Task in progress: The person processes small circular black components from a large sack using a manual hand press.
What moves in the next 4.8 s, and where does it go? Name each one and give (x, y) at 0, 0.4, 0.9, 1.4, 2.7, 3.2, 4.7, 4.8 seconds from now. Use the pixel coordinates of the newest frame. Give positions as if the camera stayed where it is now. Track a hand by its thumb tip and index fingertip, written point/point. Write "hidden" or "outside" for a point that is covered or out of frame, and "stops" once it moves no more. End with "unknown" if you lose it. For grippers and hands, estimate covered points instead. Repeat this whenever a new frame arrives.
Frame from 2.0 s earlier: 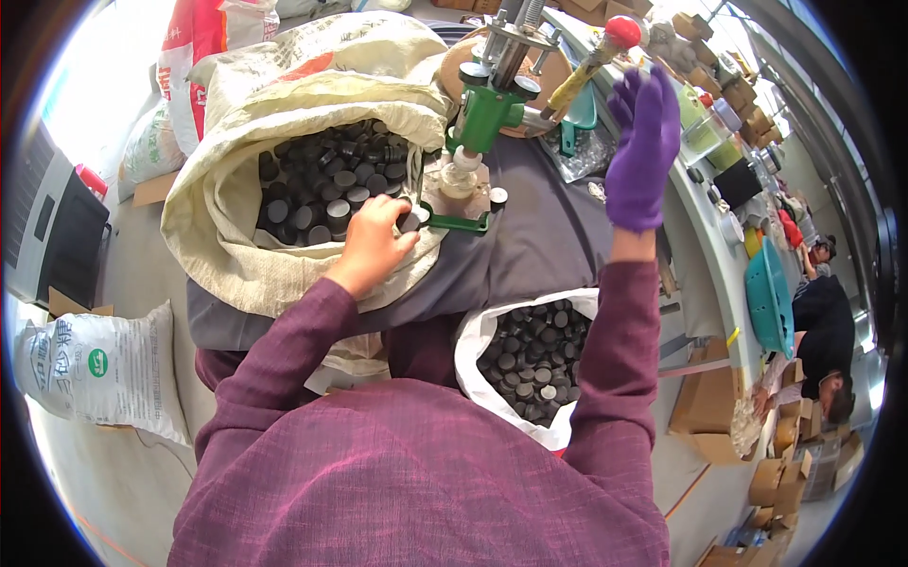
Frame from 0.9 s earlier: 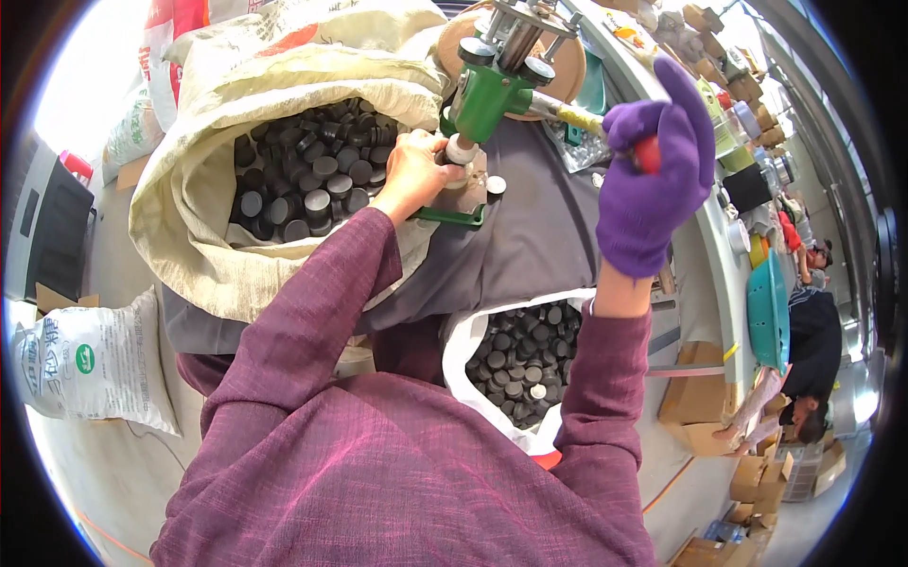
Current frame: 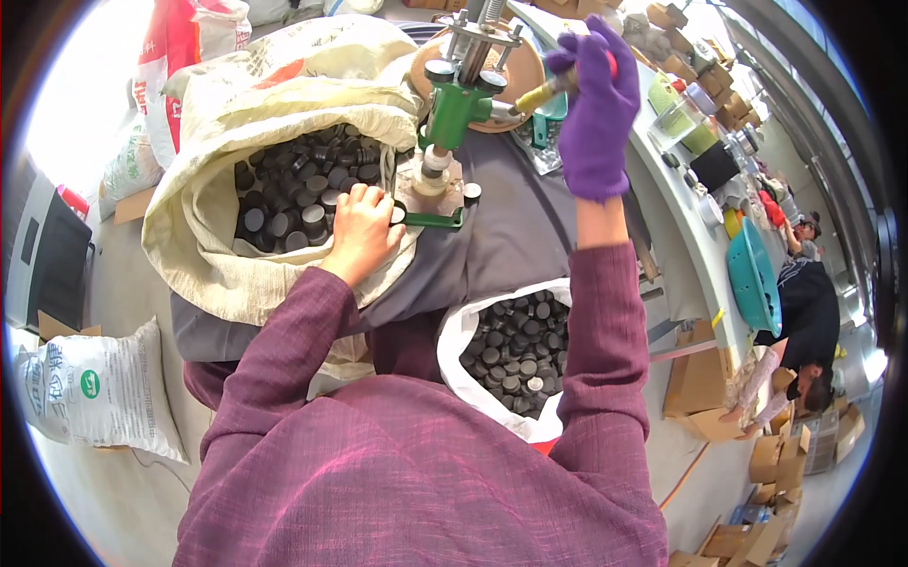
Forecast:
press lever with red ball knob: (556, 85) (561, 65) (561, 65) (552, 66) (521, 162) (555, 76) (539, 102) (549, 87)
small round black cap: (471, 191) (471, 191) (494, 200) stops
small round black cap: (397, 214) (401, 212) (390, 207) (413, 172) (482, 184) stops
small round black cap: hidden hidden hidden hidden hidden (378, 202) (472, 167) (472, 167)
left hand: (400, 227)/(390, 205) (404, 228)/(394, 200) (397, 222)/(383, 197) (415, 188)/(406, 169) (371, 205)/(370, 196) (380, 221)/(373, 210) (355, 185)/(358, 182) (375, 176)/(376, 170)
right hand: (597, 43)/(582, 26) (519, 153)/(528, 140) (487, 196)/(495, 181) (611, 23)/(576, 14) (531, 204)/(516, 177) (603, 2)/outside (590, 45)/(573, 17) (593, 13)/outside

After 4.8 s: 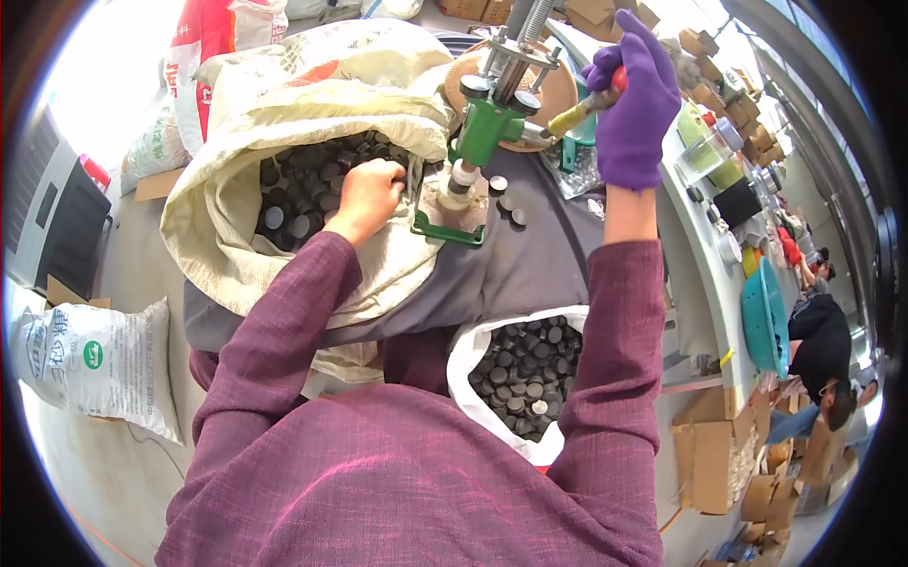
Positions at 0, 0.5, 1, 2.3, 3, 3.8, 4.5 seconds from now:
press lever with red ball knob: (579, 112) (578, 103) (583, 105) (584, 118) (562, 144) (587, 109) (546, 187)
small round black cap: (397, 179) (450, 165) (449, 187) (457, 182) (446, 186) hidden hidden
left hand: (398, 186)/(400, 180) (448, 166)/(450, 156) (445, 222)/(436, 186) (464, 202)/(456, 178) (360, 212)/(347, 201) (462, 202)/(453, 181) (381, 199)/(381, 187)
right hand: (629, 42)/(616, 19) (626, 26)/(613, 8) (630, 29)/(616, 13) (636, 54)/(618, 33) (618, 132)/(593, 95) (635, 35)/(604, 16) (546, 240)/(533, 212)

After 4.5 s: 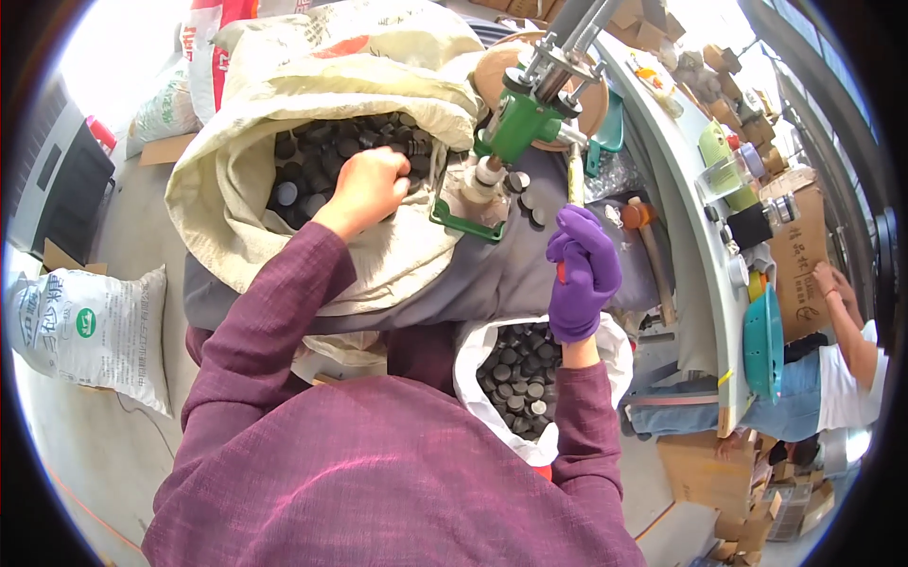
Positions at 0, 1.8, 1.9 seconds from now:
left hand: (402, 183)/(403, 171) (414, 165)/(419, 149) (403, 164)/(407, 150)

